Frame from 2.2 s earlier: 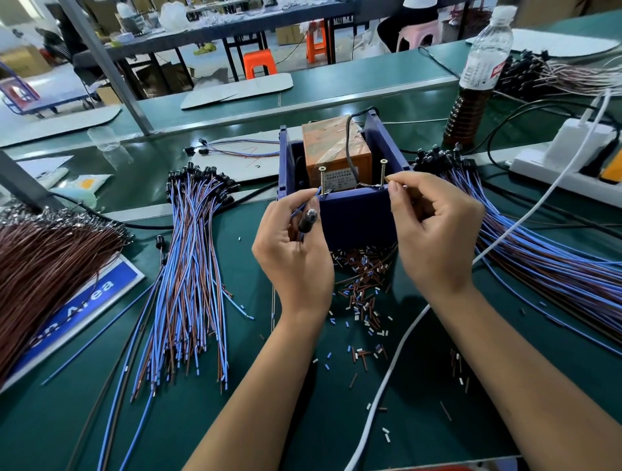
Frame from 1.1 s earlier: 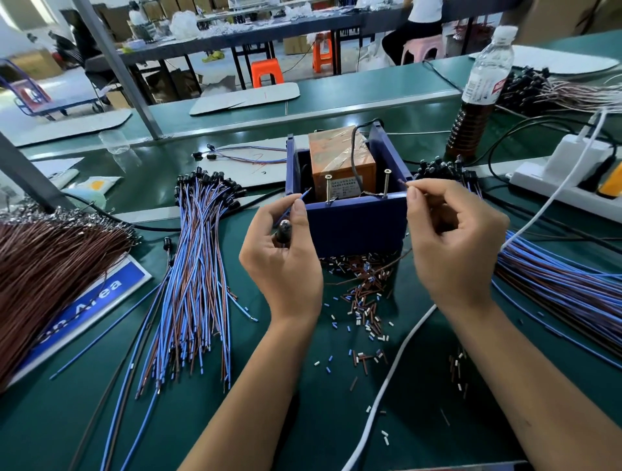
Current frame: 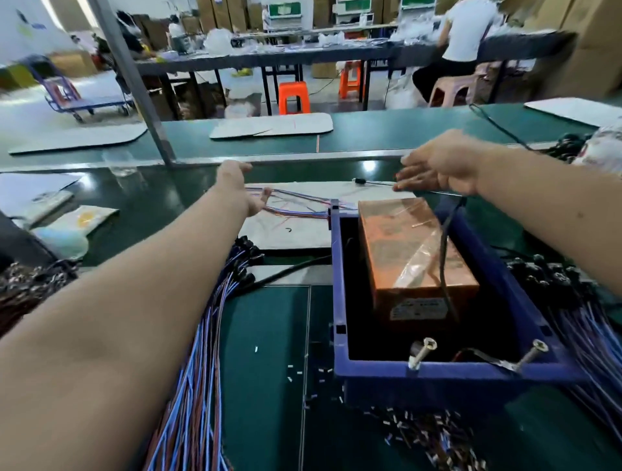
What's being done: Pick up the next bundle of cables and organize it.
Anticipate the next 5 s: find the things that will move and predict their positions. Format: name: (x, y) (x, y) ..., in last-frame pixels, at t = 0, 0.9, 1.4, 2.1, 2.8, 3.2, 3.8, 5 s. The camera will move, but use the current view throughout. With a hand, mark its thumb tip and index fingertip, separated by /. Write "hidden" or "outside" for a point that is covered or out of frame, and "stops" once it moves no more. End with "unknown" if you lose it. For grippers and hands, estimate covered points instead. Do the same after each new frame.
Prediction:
blue and brown cable with black lamp socket: hidden hidden (180, 260) (357, 427) (501, 438) (481, 430) (477, 459) outside
left hand: (257, 172)/(257, 175) (197, 292)/(196, 283) (178, 275)/(168, 267) (229, 220)/(275, 320) outside/(488, 461) (478, 449)/(486, 463) (498, 465)/outside (493, 453)/outside
right hand: (401, 165)/(402, 172) (204, 420)/(215, 438) (198, 435)/(207, 414) (528, 437)/(504, 461) (503, 429)/(512, 450) (516, 418)/(511, 426) (522, 439)/(510, 444) outside/(513, 469)

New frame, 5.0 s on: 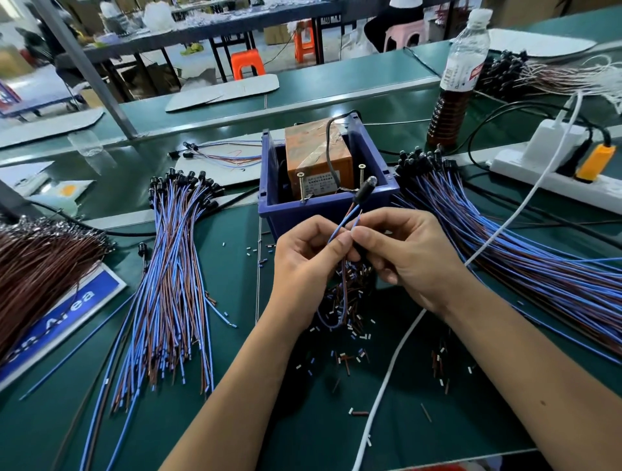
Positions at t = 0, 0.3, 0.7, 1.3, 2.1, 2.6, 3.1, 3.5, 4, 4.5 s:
blue and brown cable with black lamp socket: (343, 254) (315, 235) (307, 272) (314, 278) (314, 275) outside (571, 276) (493, 174) (499, 224) hidden
left hand: (348, 233)/(348, 244) (318, 221)/(324, 228) (280, 219)/(280, 200) (289, 216)/(293, 197) (280, 216)/(286, 198) (578, 212)/(611, 232) (490, 181)/(518, 175) (457, 148)/(479, 142) (474, 184)/(444, 205) (424, 238)/(427, 261)
right hand: (355, 234)/(352, 231) (371, 204)/(370, 212) (385, 182)/(379, 180) (379, 186)/(371, 188) (381, 186)/(373, 185) outside (518, 202)/(514, 202) (534, 200)/(537, 216) (546, 237)/(543, 240) (453, 182)/(440, 188)

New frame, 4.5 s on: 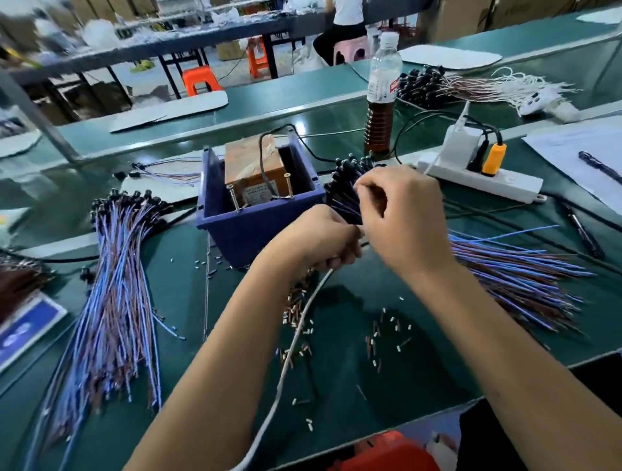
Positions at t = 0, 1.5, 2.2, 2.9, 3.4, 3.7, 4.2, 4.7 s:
blue and brown cable with black lamp socket: hidden (106, 191) (211, 259) (298, 236) (285, 237) (283, 236) (283, 238) (276, 233)
left hand: (353, 236)/(356, 257) (107, 185)/(97, 191) (160, 144)/(189, 172) (293, 241)/(287, 260) (289, 239)/(287, 250) (284, 233)/(289, 245) (286, 234)/(290, 253) (276, 232)/(284, 247)
right hand: (367, 184)/(358, 191) (143, 264)/(136, 253) (288, 230)/(289, 238) (297, 246)/(309, 238) (303, 241)/(300, 242) (303, 234)/(301, 240) (306, 228)/(306, 241) (307, 220)/(302, 235)

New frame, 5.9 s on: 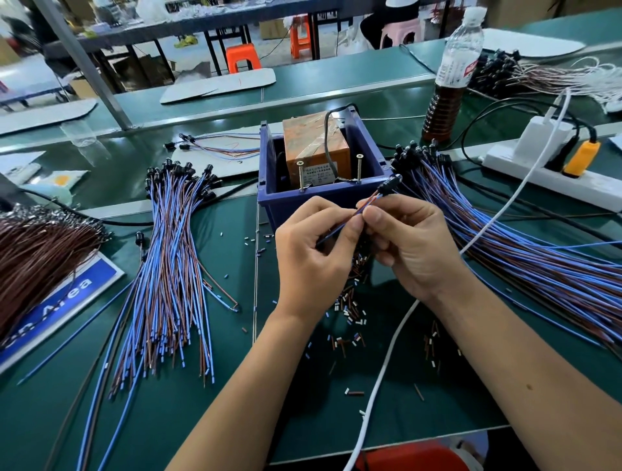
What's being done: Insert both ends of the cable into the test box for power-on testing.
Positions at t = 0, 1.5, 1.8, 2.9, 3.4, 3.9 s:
blue and brown cable with black lamp socket: (352, 218) (312, 272) (315, 273) (319, 274) (460, 170) (592, 241)
left hand: (356, 215)/(359, 220) (258, 193)/(265, 196) (279, 195)/(284, 197) (284, 199)/(291, 201) (466, 171)/(472, 187) (526, 205)/(536, 201)
right hand: (368, 214)/(363, 212) (379, 181)/(382, 181) (375, 176)/(367, 182) (371, 178)/(363, 182) (480, 171)/(487, 161) outside

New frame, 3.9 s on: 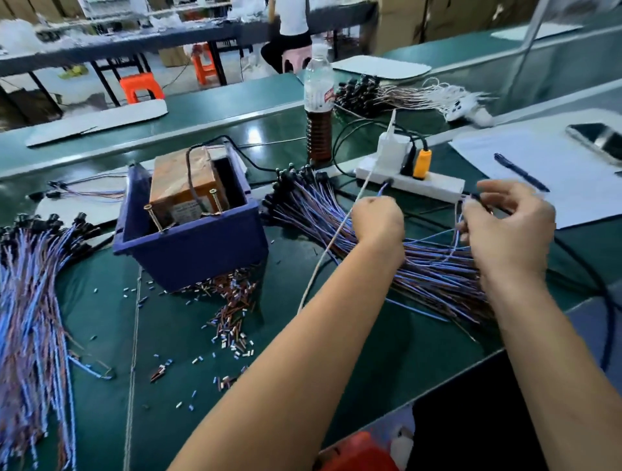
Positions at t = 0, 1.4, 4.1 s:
blue and brown cable with black lamp socket: (432, 233) (355, 225) hidden
left hand: (386, 210)/(391, 206) (317, 193)/(278, 168) outside/(50, 214)
right hand: (474, 200)/(475, 187) (384, 239)/(380, 233) (223, 254)/(226, 263)

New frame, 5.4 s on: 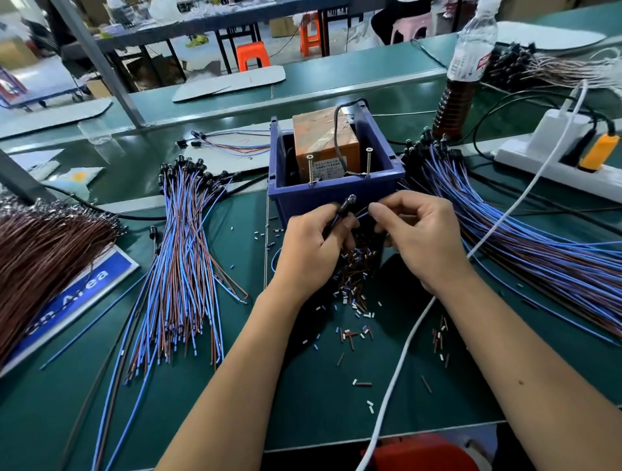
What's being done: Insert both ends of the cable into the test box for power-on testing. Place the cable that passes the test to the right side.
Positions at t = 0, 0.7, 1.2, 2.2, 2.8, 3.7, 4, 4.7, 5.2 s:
blue and brown cable with black lamp socket: (335, 221) (334, 206) (333, 215) (329, 264) (438, 191) (538, 202) (496, 192) (492, 215) hidden
left hand: (347, 218)/(350, 229) (342, 203)/(349, 216) (312, 192)/(318, 189) (298, 189)/(303, 192) (427, 156)/(427, 172) (487, 170)/(507, 160) (453, 142)/(473, 138) (464, 170)/(427, 164) (305, 259)/(325, 259)
right hand: (370, 205)/(370, 212) (375, 192)/(375, 201) (378, 185)/(371, 188) (382, 168)/(374, 170) (465, 150)/(457, 150) (574, 178)/(569, 164) (533, 193)/(525, 207) (511, 226)/(521, 225) (308, 221)/(309, 224)

